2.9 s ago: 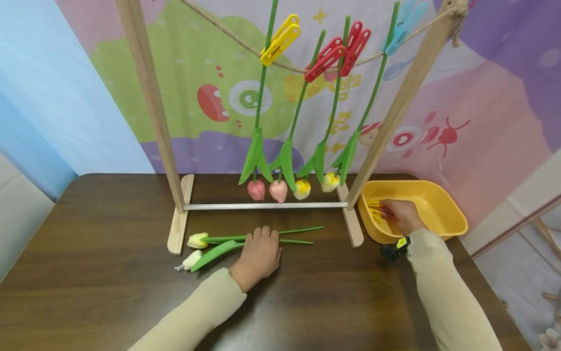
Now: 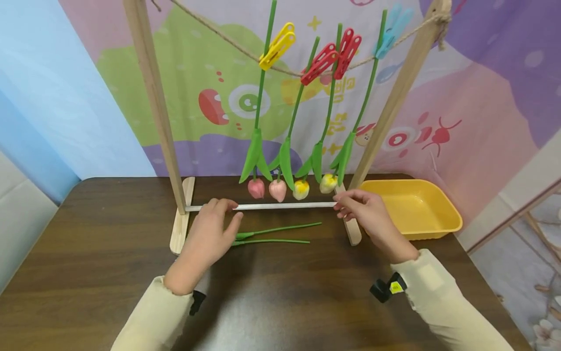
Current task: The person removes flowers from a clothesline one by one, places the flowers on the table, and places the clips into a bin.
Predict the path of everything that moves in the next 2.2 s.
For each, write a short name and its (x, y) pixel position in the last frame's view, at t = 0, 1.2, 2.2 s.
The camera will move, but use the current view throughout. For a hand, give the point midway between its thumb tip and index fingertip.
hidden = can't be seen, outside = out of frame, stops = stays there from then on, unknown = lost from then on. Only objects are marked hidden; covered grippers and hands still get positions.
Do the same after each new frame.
left hand: (238, 211) (230, 169) unknown
right hand: (330, 196) (310, 150) unknown

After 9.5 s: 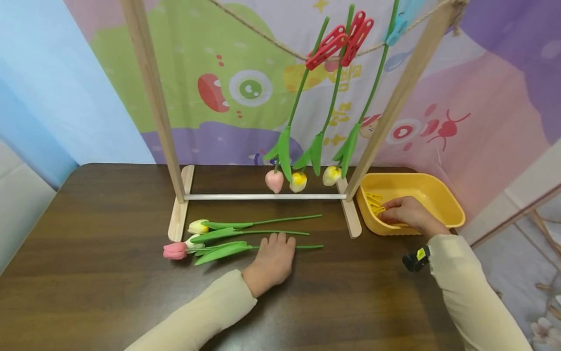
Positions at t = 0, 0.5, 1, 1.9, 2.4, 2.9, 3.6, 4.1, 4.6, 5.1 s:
dark pink tulip: (243, 248) (244, 254) (242, 255) (254, 270) stops
light pink tulip: (287, 129) (287, 129) (287, 129) (287, 129) (287, 129) (287, 129) (287, 129) (287, 129) (297, 107) (297, 112)
left hand: (286, 247) (288, 242) (287, 242) (273, 231) (263, 221) (259, 200) (265, 160) (282, 120) (301, 89) (306, 90)
right hand: (372, 211) (375, 220) (373, 220) (374, 202) (359, 192) (347, 170) (346, 116) (339, 61) (338, 48) (331, 45)

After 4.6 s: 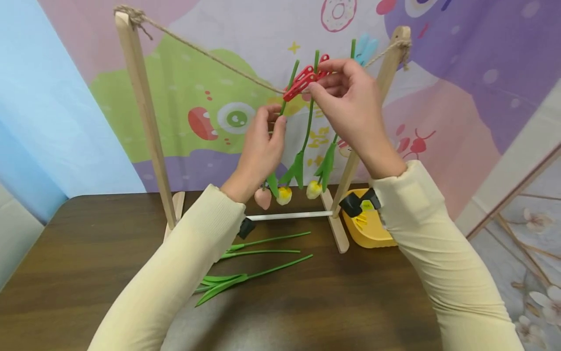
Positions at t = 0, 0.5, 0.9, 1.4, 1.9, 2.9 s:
light pink tulip: (279, 132) (279, 136) (276, 143) (274, 143) (277, 119) hidden

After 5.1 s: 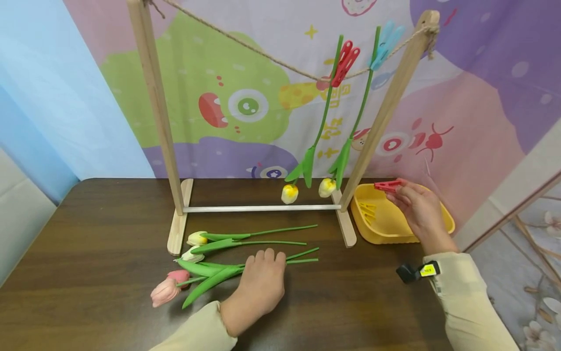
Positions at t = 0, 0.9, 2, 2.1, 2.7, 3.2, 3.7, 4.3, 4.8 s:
light pink tulip: (238, 268) (240, 282) (241, 281) (241, 281) (241, 281) (240, 283) (238, 284) (245, 285) (245, 285)
red clothespin: (388, 185) (390, 205) (380, 215) (379, 216) (374, 222) stops
left hand: (276, 266) (277, 278) (277, 277) (277, 277) (277, 275) (277, 275) (274, 275) (279, 250) (277, 221)
right hand: (387, 183) (388, 201) (375, 214) (374, 217) (372, 227) (374, 227) (373, 227) (370, 203) (361, 172)

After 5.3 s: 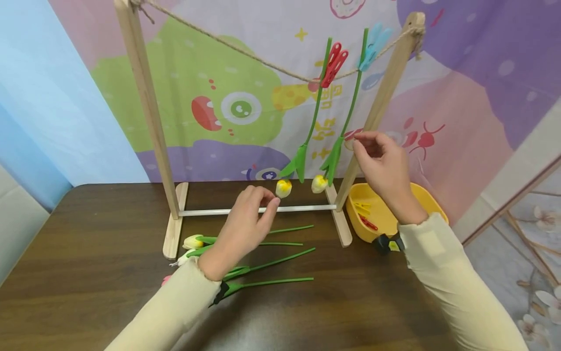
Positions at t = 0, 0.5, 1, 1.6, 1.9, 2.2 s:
left hand: (274, 201) (278, 179) (281, 163) (288, 142) (295, 128) (300, 118)
right hand: (348, 141) (348, 113) (345, 105) (343, 86) (341, 72) (337, 60)

